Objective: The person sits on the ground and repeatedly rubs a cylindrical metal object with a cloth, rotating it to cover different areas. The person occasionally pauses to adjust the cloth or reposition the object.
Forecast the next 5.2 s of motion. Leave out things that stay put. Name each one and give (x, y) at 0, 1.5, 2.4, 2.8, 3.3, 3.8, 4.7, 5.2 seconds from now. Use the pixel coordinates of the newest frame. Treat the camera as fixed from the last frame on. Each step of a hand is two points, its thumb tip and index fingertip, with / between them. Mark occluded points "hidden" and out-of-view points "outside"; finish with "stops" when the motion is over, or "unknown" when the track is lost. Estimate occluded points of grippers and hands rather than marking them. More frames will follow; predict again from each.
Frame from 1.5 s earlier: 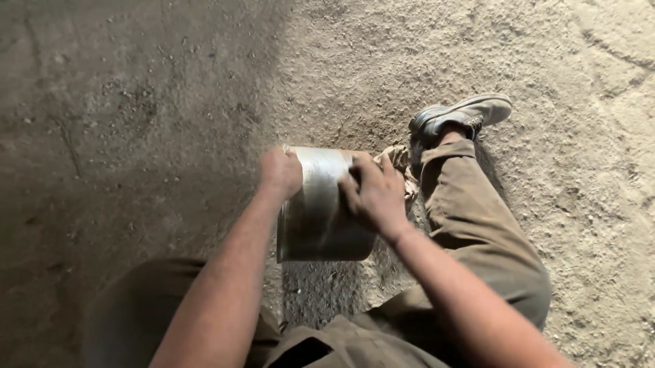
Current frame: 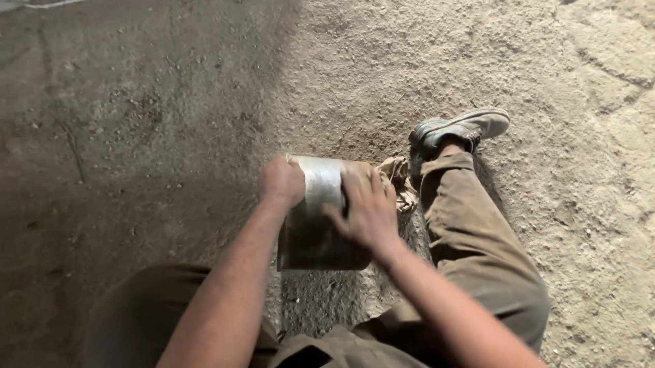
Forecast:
small brown sandpaper piece: (348, 194) (356, 229) (350, 188) (349, 179) (352, 194) hidden hidden hidden
left hand: (294, 162)/(287, 169) (295, 162)/(289, 168) (292, 162)/(284, 168) (291, 163)/(285, 170) (293, 163)/(286, 168) (296, 169)/(294, 172) (291, 164)/(293, 167) (278, 160)/(288, 167)
right hand: (323, 207)/(346, 170) (335, 259)/(361, 204) (328, 200)/(352, 163) (325, 192)/(347, 154) (328, 211)/(353, 165) (313, 230)/(340, 185) (301, 280)/(321, 216) (302, 278)/(319, 213)

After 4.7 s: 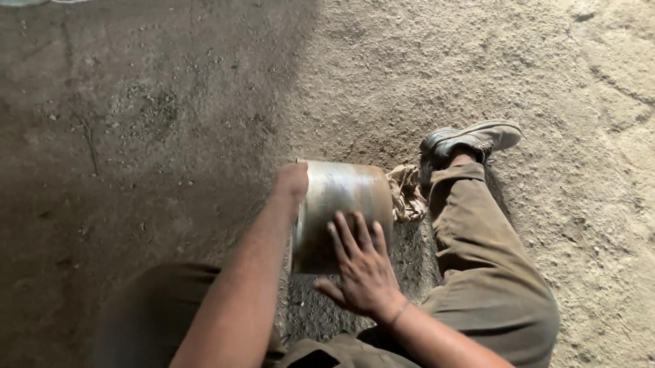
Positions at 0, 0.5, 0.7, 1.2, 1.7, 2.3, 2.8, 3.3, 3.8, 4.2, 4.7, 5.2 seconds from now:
small brown sandpaper piece: hidden hidden hidden hidden hidden (327, 196) (317, 207) (308, 204) (323, 198) (325, 190) (330, 185) (331, 184)
left hand: (304, 166)/(306, 170) (291, 162)/(300, 169) (298, 164)/(298, 174) (311, 161)/(308, 169) (310, 166)/(309, 172) (304, 167)/(312, 175) (302, 163)/(307, 169) (299, 162)/(313, 170) (296, 165)/(298, 172) (297, 166)/(299, 170) stops
right hand: (311, 280)/(335, 219) (312, 279)/(333, 215) (307, 223)/(330, 178) (314, 248)/(336, 198) (317, 239)/(342, 193) (304, 227)/(328, 177) (298, 238)/(321, 183) (290, 238)/(312, 186) (303, 223)/(324, 176) (307, 213)/(327, 171) (312, 213)/(329, 169) (313, 212)/(331, 169)

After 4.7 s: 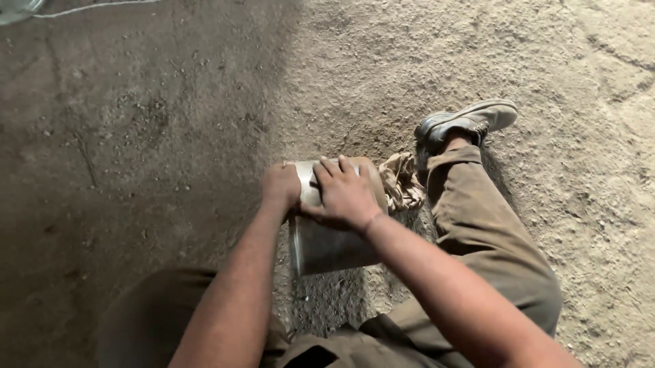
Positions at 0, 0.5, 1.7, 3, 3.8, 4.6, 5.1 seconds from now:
small brown sandpaper piece: (317, 180) (318, 179) (349, 227) hidden (354, 203) (361, 205) (360, 216)
right hand: (300, 209)/(316, 164) (301, 208)/(318, 163) (329, 259)/(350, 203) (327, 221)/(353, 176) (333, 227)/(356, 180) (337, 233)/(364, 185) (343, 245)/(368, 195)

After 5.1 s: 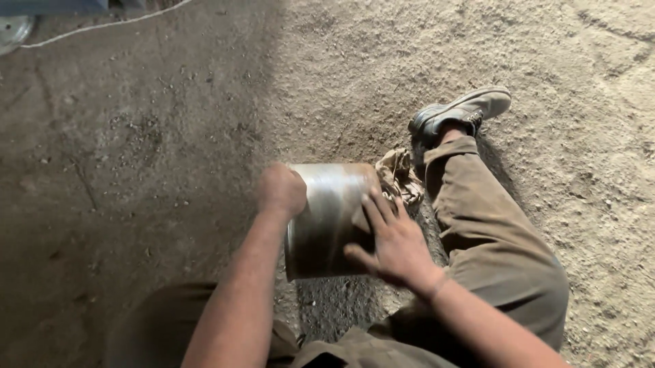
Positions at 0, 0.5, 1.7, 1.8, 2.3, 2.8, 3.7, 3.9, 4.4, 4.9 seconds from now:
small brown sandpaper piece: (365, 218) (368, 230) (369, 204) (363, 179) (367, 189) (365, 199) (371, 227) (363, 188) (363, 201) (364, 223)
right hand: (350, 248)/(372, 195) (353, 264)/(374, 210) (352, 223)/(364, 191) (347, 191)/(364, 166) (355, 201)/(367, 174) (353, 218)/(368, 182) (356, 256)/(373, 208) (352, 200)/(367, 173) (352, 219)/(368, 181) (352, 251)/(371, 202)

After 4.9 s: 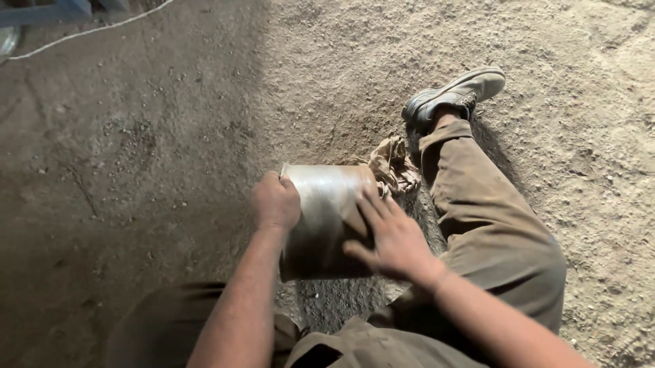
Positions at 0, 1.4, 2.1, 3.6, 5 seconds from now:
small brown sandpaper piece: (359, 219) (350, 196) (363, 225) (351, 184) (349, 198)
right hand: (349, 247)/(365, 196) (338, 218)/(356, 170) (350, 265)/(370, 202) (338, 204)/(353, 165) (341, 224)/(357, 179)

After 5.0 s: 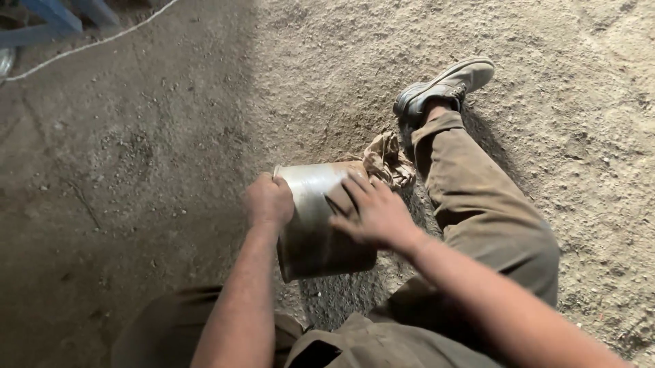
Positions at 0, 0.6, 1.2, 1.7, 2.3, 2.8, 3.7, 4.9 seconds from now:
small brown sandpaper piece: (342, 198) (349, 194) (351, 198) (349, 203) (354, 235) (355, 237) (338, 213) (339, 226)
left hand: (279, 178)/(275, 185) (293, 174)/(287, 182) (293, 179)/(286, 187) (292, 178)/(287, 187) (289, 180)/(288, 186) (291, 179)/(289, 186) (287, 180)/(284, 188) (289, 184)/(286, 190)
right hand: (334, 224)/(349, 180) (337, 215)/(358, 167) (339, 218)/(359, 176) (336, 223)/(358, 178) (348, 270)/(363, 209) (349, 272)/(363, 209) (329, 238)/(347, 187) (331, 252)/(351, 199)

